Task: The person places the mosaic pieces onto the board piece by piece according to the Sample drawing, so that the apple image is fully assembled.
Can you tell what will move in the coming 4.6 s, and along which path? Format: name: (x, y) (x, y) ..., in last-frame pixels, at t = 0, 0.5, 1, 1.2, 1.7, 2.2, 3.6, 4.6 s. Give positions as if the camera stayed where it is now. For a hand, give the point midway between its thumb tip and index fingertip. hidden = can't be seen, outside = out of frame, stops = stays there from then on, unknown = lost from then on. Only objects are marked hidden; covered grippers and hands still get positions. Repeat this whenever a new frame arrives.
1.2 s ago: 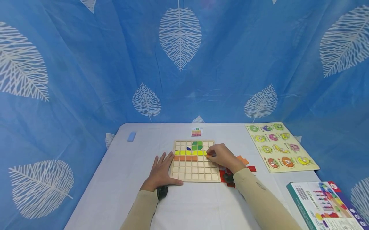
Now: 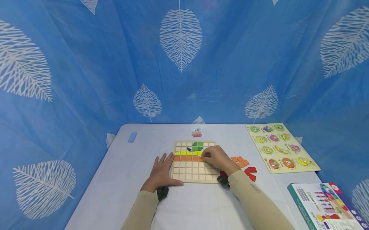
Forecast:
orange square tile: (235, 159) (235, 159) (235, 160) (234, 159) (230, 157) (214, 158) (207, 159) (207, 159)
right hand: (204, 159) (228, 154) (236, 161) (235, 160) (231, 157) (215, 159) (222, 158) (223, 165)

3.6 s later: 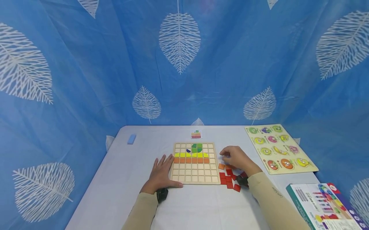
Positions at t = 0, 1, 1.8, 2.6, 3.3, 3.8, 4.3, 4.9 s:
orange square tile: (221, 167) (222, 165) (218, 159) (193, 160) (177, 166) stops
right hand: (221, 159) (222, 166) (219, 160) (193, 161) (177, 167) (177, 166) (205, 162) (228, 168)

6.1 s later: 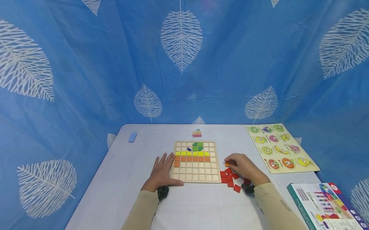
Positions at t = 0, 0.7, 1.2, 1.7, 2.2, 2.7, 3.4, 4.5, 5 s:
orange square tile: (228, 164) (195, 164) (183, 163) stops
orange square tile: (235, 165) (235, 165) (235, 165) (235, 165) (235, 165) (235, 165) (232, 163) (197, 163) (189, 164)
right hand: (227, 165) (195, 165) (183, 166) (189, 161) (222, 157) (234, 167) (232, 164) (196, 163) (189, 167)

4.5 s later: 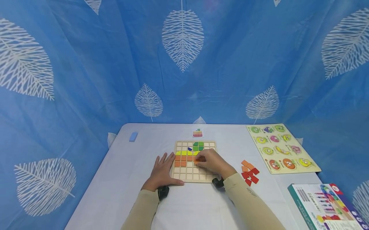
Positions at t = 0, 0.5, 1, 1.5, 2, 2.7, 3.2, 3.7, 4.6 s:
orange square tile: (197, 162) (190, 164) stops
orange square tile: (244, 163) (244, 163) (244, 163) (244, 163) (244, 163) (245, 163) (238, 160) (214, 160) (196, 163)
right hand: (197, 163) (189, 166) (190, 165) (205, 162) (220, 159) (243, 162) (237, 161) (214, 161) (194, 166)

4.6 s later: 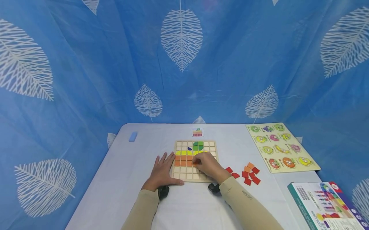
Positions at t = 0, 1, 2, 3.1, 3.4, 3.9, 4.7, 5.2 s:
orange square tile: (251, 165) hidden (249, 165) (207, 162) (202, 163) stops
right hand: (194, 166) (242, 161) (247, 166) (206, 165) (202, 167) (202, 166) (239, 167) (243, 171)

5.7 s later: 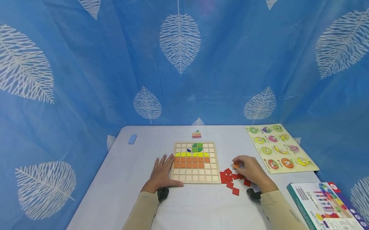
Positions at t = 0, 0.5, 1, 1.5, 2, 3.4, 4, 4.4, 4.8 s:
orange square tile: (236, 166) (218, 161) (207, 164) stops
right hand: (235, 166) (217, 162) (207, 164) (206, 168) (211, 166) (227, 172) stops

